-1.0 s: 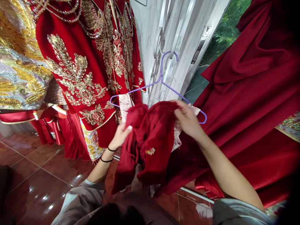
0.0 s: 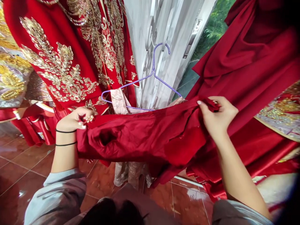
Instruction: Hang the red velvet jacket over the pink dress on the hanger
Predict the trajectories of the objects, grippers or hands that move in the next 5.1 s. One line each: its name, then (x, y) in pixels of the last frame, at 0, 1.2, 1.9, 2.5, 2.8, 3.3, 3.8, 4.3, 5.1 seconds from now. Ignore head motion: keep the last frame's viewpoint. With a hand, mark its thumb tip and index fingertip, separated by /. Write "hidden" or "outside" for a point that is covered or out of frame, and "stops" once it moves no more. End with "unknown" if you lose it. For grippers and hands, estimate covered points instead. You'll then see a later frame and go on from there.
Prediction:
red velvet jacket: (145, 136) (92, 160) (100, 126) (93, 131) (92, 131) (97, 126) (112, 118) (120, 117) (119, 117)
right hand: (197, 102)/(200, 101) (87, 120)/(76, 124) (112, 84)/(107, 84) (107, 102)/(110, 100) unknown

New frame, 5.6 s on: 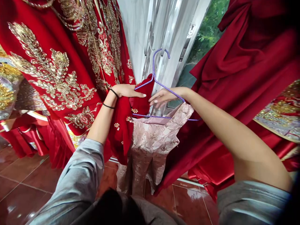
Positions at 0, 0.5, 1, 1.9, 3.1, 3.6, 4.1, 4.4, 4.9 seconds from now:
red velvet jacket: (125, 119) (125, 117) (146, 105) (158, 108) (151, 118) (149, 119) (149, 119) (151, 122) (149, 122)
left hand: (145, 99)/(145, 98) (143, 100)/(139, 99) (138, 96)/(140, 90) (176, 106)/(176, 106) (169, 120)/(169, 117) (167, 118)/(163, 118) (157, 116)/(160, 120) (142, 109)/(125, 91) (108, 98)/(106, 92)
right hand: (156, 102)/(153, 104) (149, 102)/(151, 102) (205, 76)/(206, 84) (231, 98)/(228, 95) (193, 146)/(193, 150) (171, 123)/(177, 115) (149, 131)/(155, 119) (190, 123)/(198, 114) (193, 111)/(189, 110)

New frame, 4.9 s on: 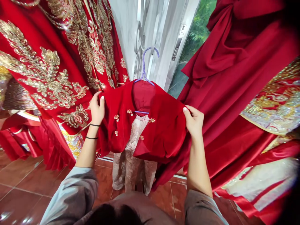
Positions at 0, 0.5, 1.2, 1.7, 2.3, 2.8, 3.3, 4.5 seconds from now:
left hand: (101, 97)/(99, 91) (98, 114)/(91, 109) (118, 120)/(114, 114) (127, 121)/(125, 127) (138, 118)/(135, 119) (131, 115)/(130, 117) (124, 116)/(122, 115) (129, 86)/(126, 85)
right hand: (183, 108)/(180, 107) (194, 98)/(189, 102) (166, 129)/(165, 127) (172, 139)/(168, 136) (123, 159)/(121, 150) (131, 151)/(130, 155) unknown

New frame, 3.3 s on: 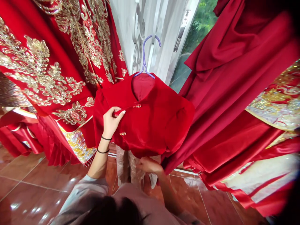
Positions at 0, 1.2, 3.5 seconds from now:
left hand: (123, 111)/(121, 110) (127, 79)/(125, 79) (114, 120)/(122, 125)

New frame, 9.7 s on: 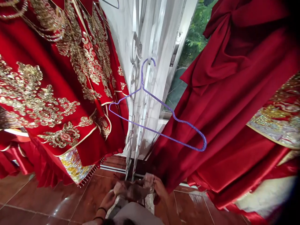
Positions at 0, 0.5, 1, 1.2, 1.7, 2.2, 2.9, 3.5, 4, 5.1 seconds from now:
red velvet jacket: hidden hidden hidden hidden hidden hidden hidden hidden (130, 188) (124, 153)
pink brocade dress: hidden (147, 176) (146, 173) (140, 173) (122, 156) (126, 156) (132, 152) stops

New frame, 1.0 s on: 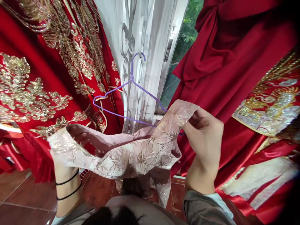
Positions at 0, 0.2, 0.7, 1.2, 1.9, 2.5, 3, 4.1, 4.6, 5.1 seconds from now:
red velvet jacket: hidden hidden hidden hidden hidden hidden (126, 179) (117, 144) (137, 172) (157, 158)
pink brocade dress: (134, 157) (130, 159) (114, 146) (118, 146) (123, 142) stops
left hand: (71, 134)/(73, 128) (80, 132)/(76, 128) (69, 114)/(66, 112) (91, 105)/(83, 107) (97, 103)/(98, 99) (116, 179)/(114, 180) (122, 183)/(125, 176) (65, 141)/(51, 141) unknown
right hand: (176, 118)/(174, 107) (168, 114)/(166, 108) (165, 104)/(166, 101) (163, 106)/(163, 104) (166, 112)/(172, 101) unknown

